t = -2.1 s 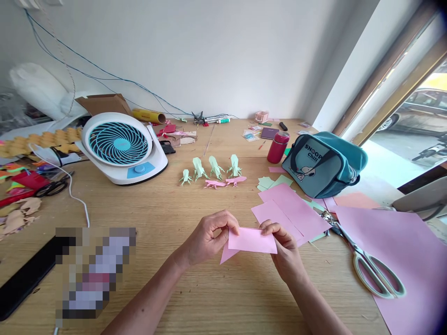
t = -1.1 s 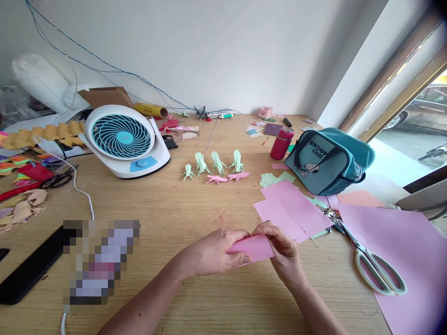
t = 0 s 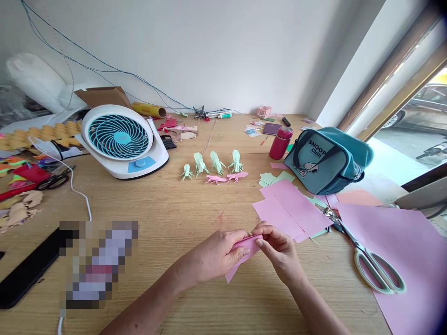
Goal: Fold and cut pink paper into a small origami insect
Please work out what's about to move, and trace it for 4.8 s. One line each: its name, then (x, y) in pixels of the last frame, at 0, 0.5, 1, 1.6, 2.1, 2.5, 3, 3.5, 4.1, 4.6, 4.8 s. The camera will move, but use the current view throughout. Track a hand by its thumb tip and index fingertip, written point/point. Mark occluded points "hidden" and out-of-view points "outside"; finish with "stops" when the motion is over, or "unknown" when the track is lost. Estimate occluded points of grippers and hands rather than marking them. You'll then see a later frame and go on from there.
small folded pink paper: (247, 248) (248, 249) (251, 245) (255, 243) (251, 238) (253, 236) (258, 244) (260, 244) (254, 242) (257, 245) (257, 247)
left hand: (243, 248)/(249, 254) (252, 248)/(245, 260) (256, 242)/(248, 261) (243, 245)/(251, 249) (245, 238)/(248, 242) (246, 236)/(246, 242) (243, 230)/(256, 226) (246, 241)/(254, 241) (247, 239)/(257, 238) (248, 241)/(254, 242) (248, 242)/(255, 243)
right hand: (257, 239)/(253, 235) (260, 238)/(257, 239) (258, 238)/(255, 237) (267, 228)/(264, 226) (262, 230)/(262, 233) (257, 234)/(252, 230) (259, 239)/(252, 244) (267, 227)/(251, 237) (259, 238)/(255, 236) stops

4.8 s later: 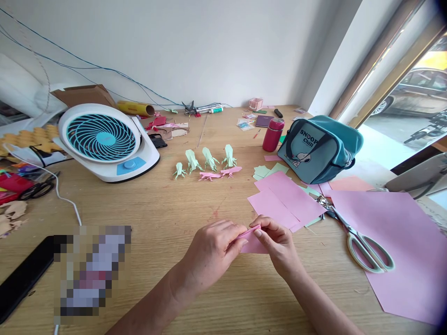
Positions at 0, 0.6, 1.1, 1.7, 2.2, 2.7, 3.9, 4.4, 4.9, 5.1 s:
small folded pink paper: (251, 241) (252, 242) (252, 241) (252, 243) (250, 243) (254, 234) (252, 230) stops
left hand: (242, 236)/(249, 237) (243, 236)/(246, 241) (245, 234)/(246, 241) (245, 236)/(245, 242) (242, 236)/(245, 241) (237, 226)/(240, 227) (234, 220)/(239, 218) stops
right hand: (255, 230)/(252, 230) (255, 229)/(254, 233) (255, 230)/(254, 235) (257, 230)/(254, 237) (256, 229)/(256, 235) (269, 224)/(267, 227) stops

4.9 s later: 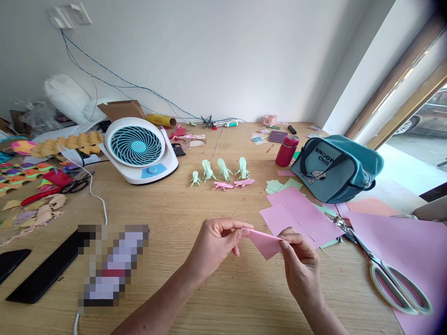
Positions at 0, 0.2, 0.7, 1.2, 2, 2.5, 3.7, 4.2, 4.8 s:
small folded pink paper: (265, 244) (265, 243) (265, 246) (262, 246) (263, 250) (261, 252) (252, 249) (252, 256) (254, 252)
left hand: (250, 230)/(254, 231) (250, 230)/(255, 231) (249, 230)/(256, 232) (250, 233)/(254, 234) (260, 243)/(261, 247) (260, 244)/(261, 251) (243, 235)/(239, 244) (249, 243)/(250, 250) (239, 231)/(237, 239)
right hand: (282, 241)/(281, 242) (281, 240)/(281, 241) (277, 241)/(277, 244) (273, 242)/(271, 245) (270, 245)/(268, 250) (265, 248)/(264, 253) (269, 246)/(268, 251) (263, 249)/(265, 259) (265, 246)/(268, 255)

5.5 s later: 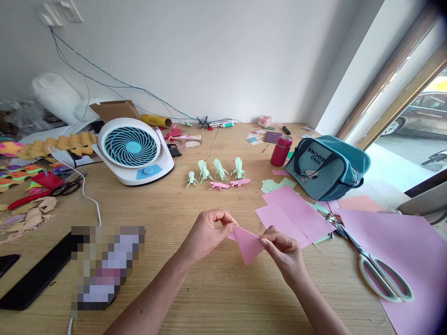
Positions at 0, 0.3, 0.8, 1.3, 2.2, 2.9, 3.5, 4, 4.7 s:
small folded pink paper: (247, 244) (246, 242) (244, 246) (248, 230) (258, 222) (251, 227) (244, 233) (229, 220) (243, 240)
left hand: (238, 224)/(236, 232) (234, 221)/(231, 227) (236, 219)/(231, 226) (254, 233)/(245, 234) (255, 233)/(249, 245) (248, 234)/(251, 222) (245, 220)/(241, 225) (229, 207)/(224, 209) (238, 214)/(234, 224)
right hand: (261, 240)/(259, 247) (264, 236)/(264, 243) (257, 241)/(256, 245) (262, 233)/(260, 243) (269, 226)/(271, 241) (263, 230)/(266, 246) (242, 247)/(244, 256) (236, 256)/(241, 266) (249, 242)/(249, 252)

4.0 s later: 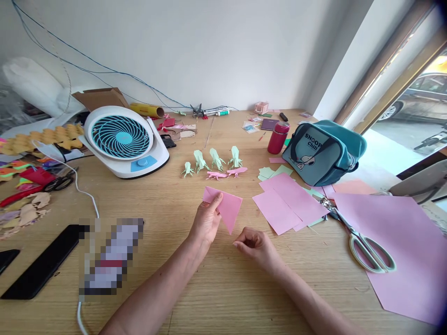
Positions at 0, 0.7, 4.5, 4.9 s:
small folded pink paper: (226, 207) (241, 225) (220, 191) (221, 193)
white-handled scissors: (355, 234) (355, 234) hidden (241, 226)
left hand: (225, 195)/(221, 197) (235, 201)/(231, 211) (226, 188)/(229, 196) (229, 197)/(230, 202)
right hand: (234, 241)/(239, 249) (246, 227)/(247, 236) unknown

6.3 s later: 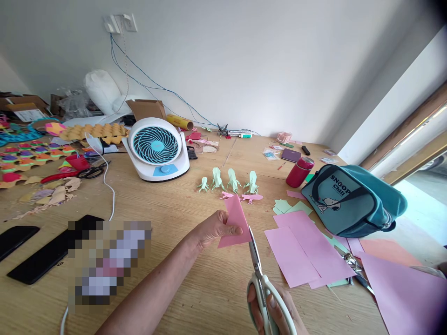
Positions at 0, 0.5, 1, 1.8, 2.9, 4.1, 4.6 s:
small folded pink paper: (235, 224) (240, 230) (240, 231) (245, 238) (241, 242) (239, 257) (239, 255)
left hand: (244, 235)/(242, 234) (243, 225)/(243, 225) (242, 226)/(240, 226) (249, 236)/(248, 235) (243, 225)/(241, 226) (244, 241)/(235, 244) (243, 244)/(237, 243)

